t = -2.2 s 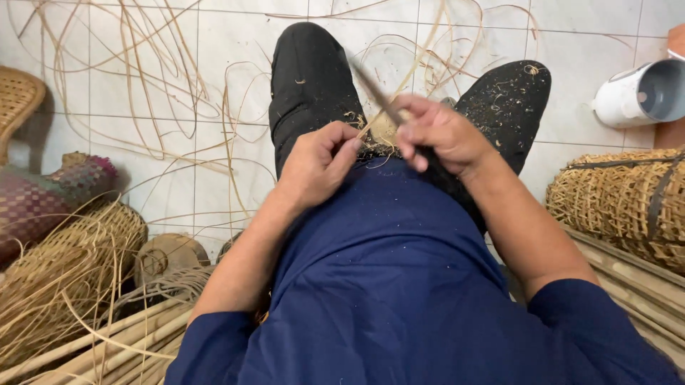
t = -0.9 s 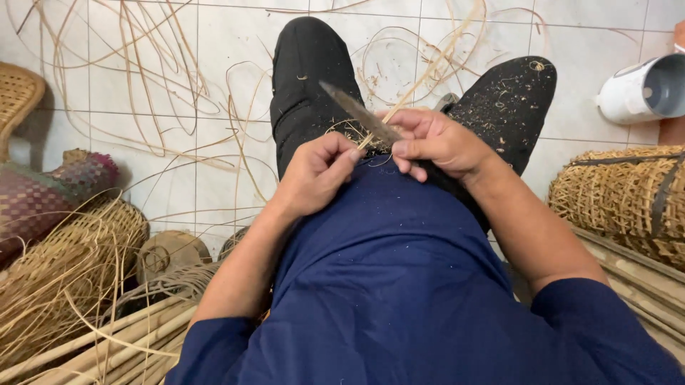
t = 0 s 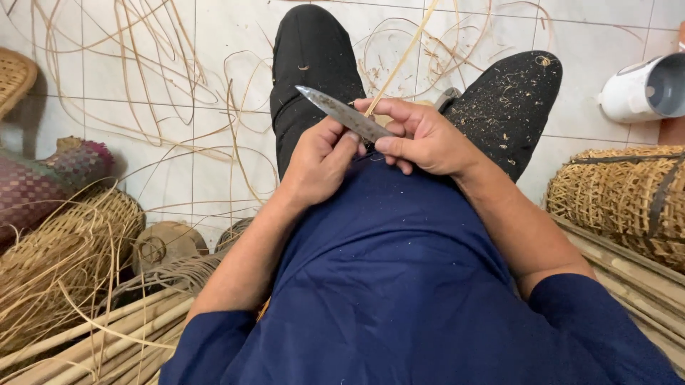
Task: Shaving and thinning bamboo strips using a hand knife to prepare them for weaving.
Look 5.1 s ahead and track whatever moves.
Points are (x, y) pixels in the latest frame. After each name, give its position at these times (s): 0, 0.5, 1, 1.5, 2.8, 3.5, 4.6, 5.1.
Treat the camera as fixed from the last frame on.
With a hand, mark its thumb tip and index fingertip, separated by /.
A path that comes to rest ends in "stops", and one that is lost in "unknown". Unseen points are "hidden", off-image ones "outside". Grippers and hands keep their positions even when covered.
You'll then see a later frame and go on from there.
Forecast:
black-handled steel knife: (377, 134) (376, 134) (385, 125) (417, 101) (458, 90) (523, 68) (440, 97) (430, 121)
long thin bamboo strip: (392, 77) (395, 86) (399, 78) (387, 90) (444, 96) (467, 82) (429, 100) (439, 103)
left hand: (356, 132)/(369, 138) (361, 133)/(364, 144) (354, 146)/(368, 134) (329, 167)/(341, 149) (343, 173)/(354, 164) (325, 180)/(342, 165) (329, 162)/(336, 140) (389, 137)/(403, 130)
right hand: (379, 145)/(357, 100) (378, 147)/(361, 109) (385, 139)/(364, 99) (427, 118)/(406, 90) (439, 103)/(435, 85) (511, 88)/(492, 45) (438, 108)/(426, 92) (426, 140)/(413, 118)

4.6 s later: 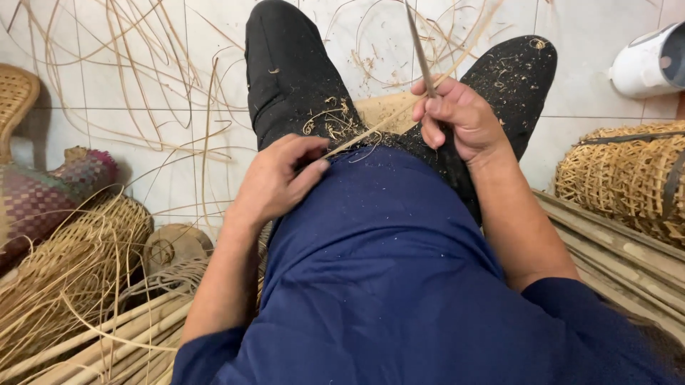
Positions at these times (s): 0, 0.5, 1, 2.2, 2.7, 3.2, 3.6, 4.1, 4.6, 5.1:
black-handled steel knife: (431, 94) (421, 119) (421, 124) (476, 81) (491, 59) (435, 93) (390, 141) (419, 93) (510, 42) (431, 82)
long thin bamboo strip: (420, 98) (429, 100) (430, 98) (436, 108) (434, 84) (377, 116) (376, 125) (423, 55) (401, 69) (412, 72)
left hand: (322, 165)/(328, 143) (381, 138)/(396, 129) (392, 145)/(400, 137) (300, 140)/(300, 145) (316, 168)/(325, 161) (345, 157)/(350, 161) (347, 152)/(355, 159) (350, 161)/(360, 168) (331, 172)/(344, 173) (330, 176)/(343, 179)
right hand: (430, 105)/(417, 90) (418, 139)/(405, 117) (418, 142)/(406, 123) (469, 99)/(462, 88) (494, 52)/(474, 34) (420, 102)/(406, 61) (400, 145)/(374, 113) (423, 101)/(403, 65) (497, 48)/(488, 25) (416, 94)/(409, 78)

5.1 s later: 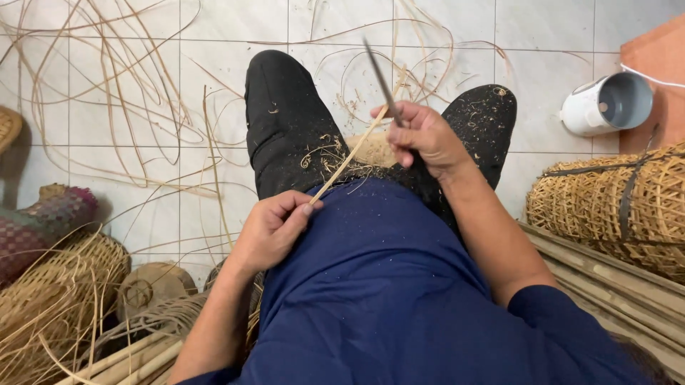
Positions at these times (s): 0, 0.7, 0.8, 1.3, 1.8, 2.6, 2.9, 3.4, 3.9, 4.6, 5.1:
black-handled steel knife: (399, 122) (409, 109) (383, 129) (404, 118) (472, 85) (411, 149) (421, 177) (394, 161) (396, 163) (389, 154) (392, 152)
long thin bamboo strip: (381, 113) (390, 119) (381, 111) (367, 109) (406, 115) (390, 114) (400, 94) (346, 99) (325, 90) (324, 77) (318, 84)
left hand: (309, 210)/(321, 212) (333, 186)/(339, 183) (338, 176)/(344, 173) (316, 190)/(323, 190) (290, 214)/(298, 216) (347, 163)/(341, 166) (344, 155)/(345, 164) (307, 160)/(308, 159) (296, 152)/(299, 148) (291, 149)/(295, 146) (289, 152)/(295, 149)
right hand: (386, 132)/(379, 118) (401, 114)/(382, 95) (386, 139)/(362, 120) (412, 131)/(388, 113) (476, 64)/(458, 38) (406, 166)/(401, 159) (419, 187)/(399, 173) (394, 159)/(376, 157) (388, 150)/(371, 145) stops

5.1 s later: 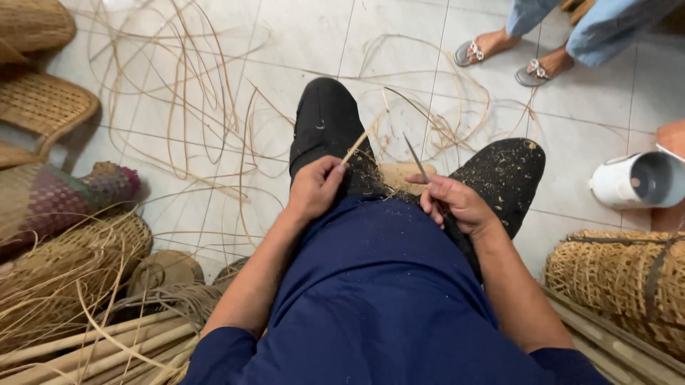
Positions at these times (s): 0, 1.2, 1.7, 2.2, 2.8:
black-handled steel knife: (432, 190) (451, 159) (427, 194) (422, 190) (422, 190)
long thin bamboo strip: (379, 118) (425, 150) (375, 141) (376, 124) (381, 118)
left hand: (341, 171)/(346, 170) (350, 214)/(359, 218) (342, 181)/(346, 179) (335, 179)/(340, 176) (336, 179)/(340, 177)
right hand: (429, 187)/(411, 176) (443, 153)/(429, 125) (427, 200)/(414, 184) (423, 192)/(413, 183) (426, 192)/(416, 181)

